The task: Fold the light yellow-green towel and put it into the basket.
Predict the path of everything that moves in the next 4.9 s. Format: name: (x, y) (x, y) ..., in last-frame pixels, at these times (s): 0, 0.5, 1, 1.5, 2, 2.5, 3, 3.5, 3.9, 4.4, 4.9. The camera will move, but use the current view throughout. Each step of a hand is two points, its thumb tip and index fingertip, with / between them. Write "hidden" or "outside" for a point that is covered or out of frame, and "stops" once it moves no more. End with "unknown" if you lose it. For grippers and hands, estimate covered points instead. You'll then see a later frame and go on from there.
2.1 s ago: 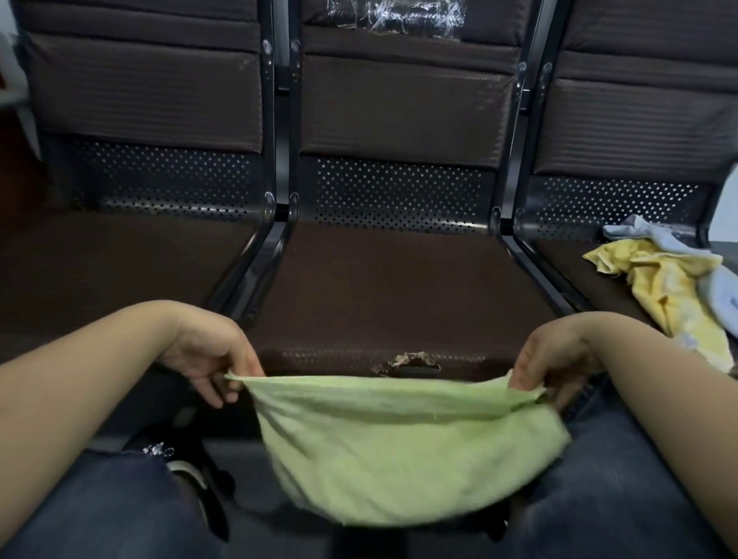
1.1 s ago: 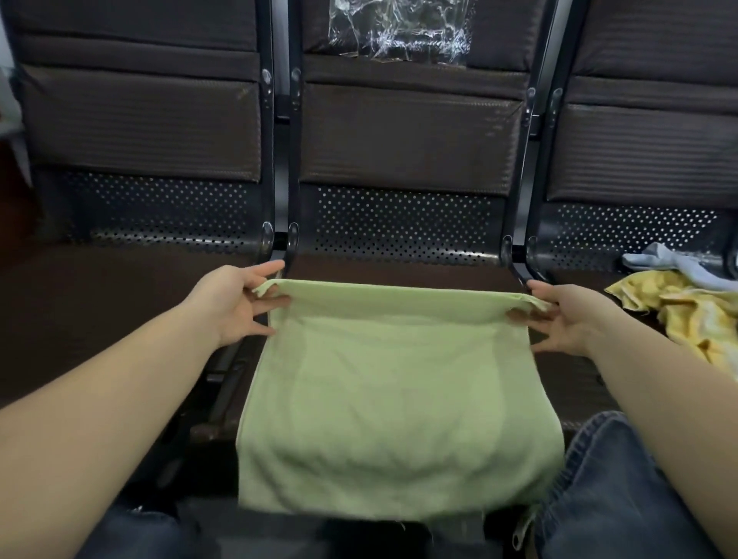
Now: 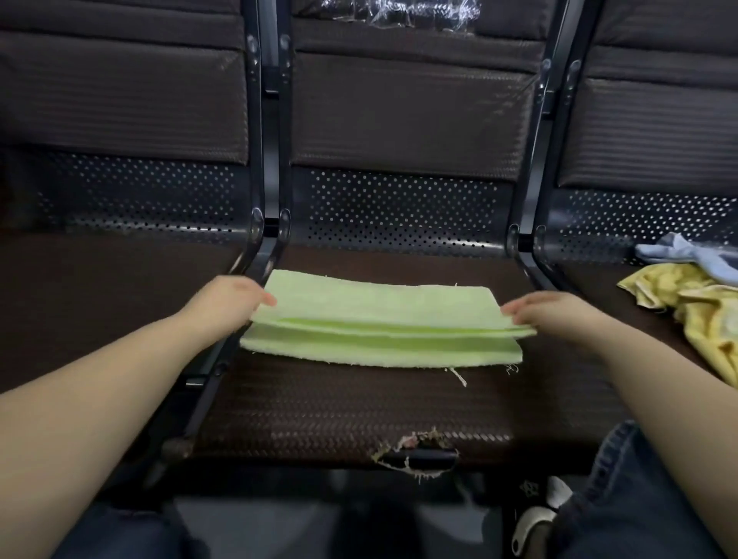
light yellow-green towel: (386, 320) (378, 323) (378, 321) (371, 323) (383, 325) (391, 324) (390, 342) (372, 405) (393, 373) (423, 335) (419, 355)
left hand: (265, 296)/(279, 302) (307, 325)/(302, 294) (352, 312)/(341, 287) (278, 335)/(274, 305) (241, 341)/(249, 334) (256, 349)/(261, 330) (310, 395)/(291, 402) (351, 461)/(350, 414) (330, 379)/(338, 357) (406, 256)/(405, 262) (394, 306)/(379, 308)
right hand: (514, 323)/(498, 316) (424, 330)/(431, 306) (388, 316)/(394, 294) (366, 323)/(381, 303) (261, 340)/(273, 327) (263, 349)/(271, 343) (309, 399)/(317, 401) (325, 434)/(347, 429) (431, 332)/(425, 346) (486, 298)/(492, 312) (480, 330)/(498, 337)

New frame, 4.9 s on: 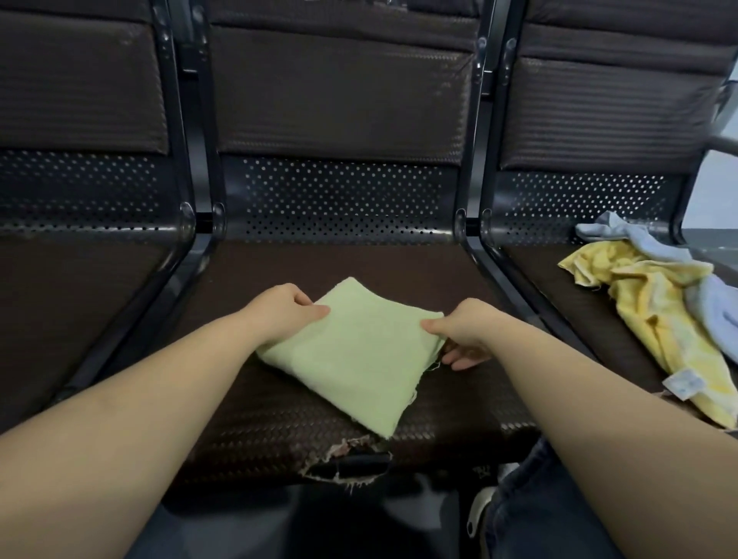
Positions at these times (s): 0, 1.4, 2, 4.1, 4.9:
light yellow-green towel: (360, 352) (287, 423) outside outside outside
left hand: (329, 303)/(315, 306) (202, 419)/(246, 356) (573, 451)/(587, 393) outside outside
right hand: (419, 322)/(440, 327) (356, 389)/(346, 337) outside/(734, 459) outside outside

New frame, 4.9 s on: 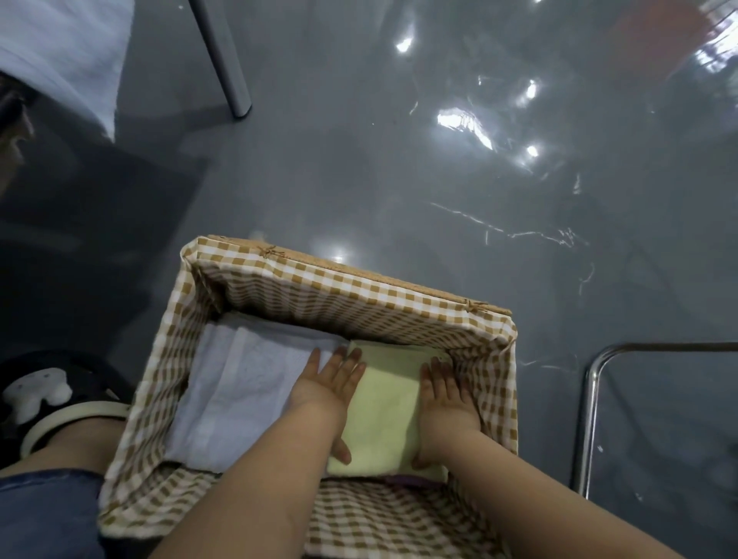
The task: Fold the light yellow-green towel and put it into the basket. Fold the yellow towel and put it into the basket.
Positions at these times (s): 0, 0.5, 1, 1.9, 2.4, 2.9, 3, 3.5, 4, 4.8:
light yellow-green towel: (385, 410) outside outside hidden hidden hidden hidden hidden hidden hidden
left hand: (352, 448)/(362, 355) (334, 436)/(315, 336) outside outside outside unknown
right hand: (412, 449)/(429, 359) (368, 440)/(370, 340) (93, 367)/outside outside outside unknown

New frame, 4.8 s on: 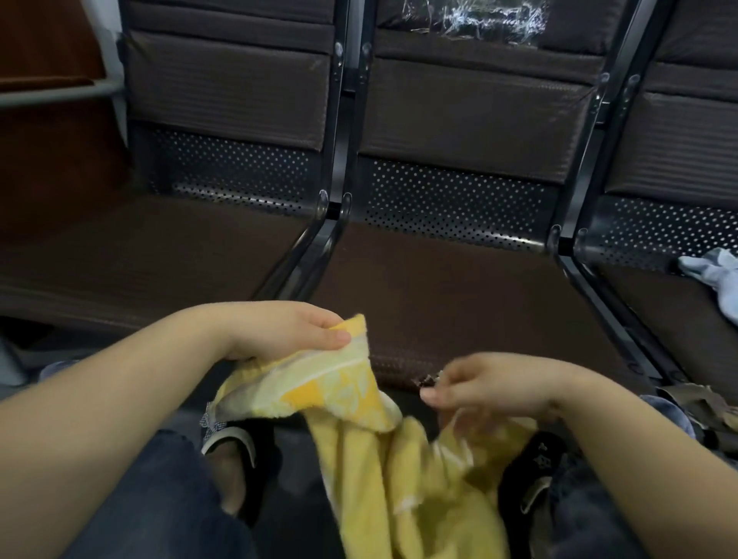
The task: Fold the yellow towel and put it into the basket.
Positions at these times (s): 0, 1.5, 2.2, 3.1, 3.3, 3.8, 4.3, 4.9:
yellow patterned towel: (381, 449) (422, 411) (416, 387) (433, 316) (430, 311) (433, 326) (433, 336) (444, 349)
left hand: (353, 339)/(351, 363) (333, 317)/(312, 325) (397, 317)/(359, 269) (419, 271)/(387, 240) (418, 255)/(387, 228) (419, 255)/(405, 253) (348, 326)/(328, 322) (339, 290)/(334, 305)
right hand: (412, 399)/(425, 413) (548, 349)/(572, 362) (468, 314)/(514, 291) (461, 270)/(486, 257) (458, 258)/(480, 246) (457, 256)/(456, 255) (487, 346)/(509, 321) (555, 340)/(566, 349)

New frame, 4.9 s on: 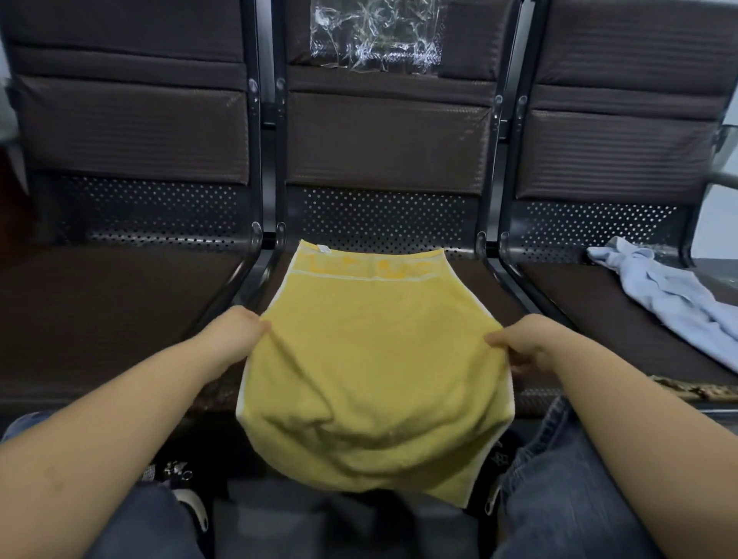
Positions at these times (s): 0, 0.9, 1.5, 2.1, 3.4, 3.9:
yellow patterned towel: (378, 369) (364, 377) (351, 369) (342, 381) (360, 388) (363, 354)
left hand: (270, 324)/(264, 341) (241, 298)/(225, 316) (255, 282)/(247, 289) (289, 288)/(280, 290) (234, 324)/(220, 343) (268, 266)/(266, 248)
right hand: (482, 342)/(495, 348) (491, 307)/(481, 319) (431, 273)/(434, 276) (396, 308)/(402, 315) (473, 304)/(481, 323) (438, 265)/(445, 242)

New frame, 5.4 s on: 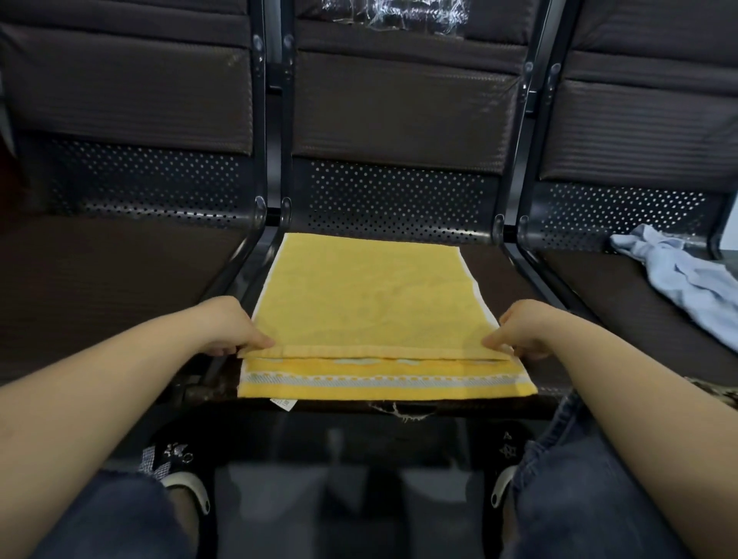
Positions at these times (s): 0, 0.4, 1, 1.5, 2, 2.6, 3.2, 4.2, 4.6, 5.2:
yellow patterned towel: (378, 313) (377, 315) (380, 319) (382, 321) (382, 301) (374, 272) (373, 298) (374, 355) (383, 460) (375, 455)
left hand: (272, 347)/(245, 345) (274, 344)/(244, 352) (253, 337)/(248, 349) (257, 353)/(256, 367) (219, 280)/(233, 247) (225, 225)/(248, 204) (310, 278)/(320, 267) (273, 295)/(286, 300) (256, 420)/(269, 434) (209, 425)/(222, 439)
right hand: (483, 346)/(508, 345) (488, 351)/(513, 355) (520, 357)/(525, 359) (508, 371)/(522, 369) (542, 311)/(511, 281) (524, 194)/(507, 179) (434, 286)/(428, 277) (480, 330)/(464, 328) (502, 446)/(485, 445) (536, 428)/(526, 435)

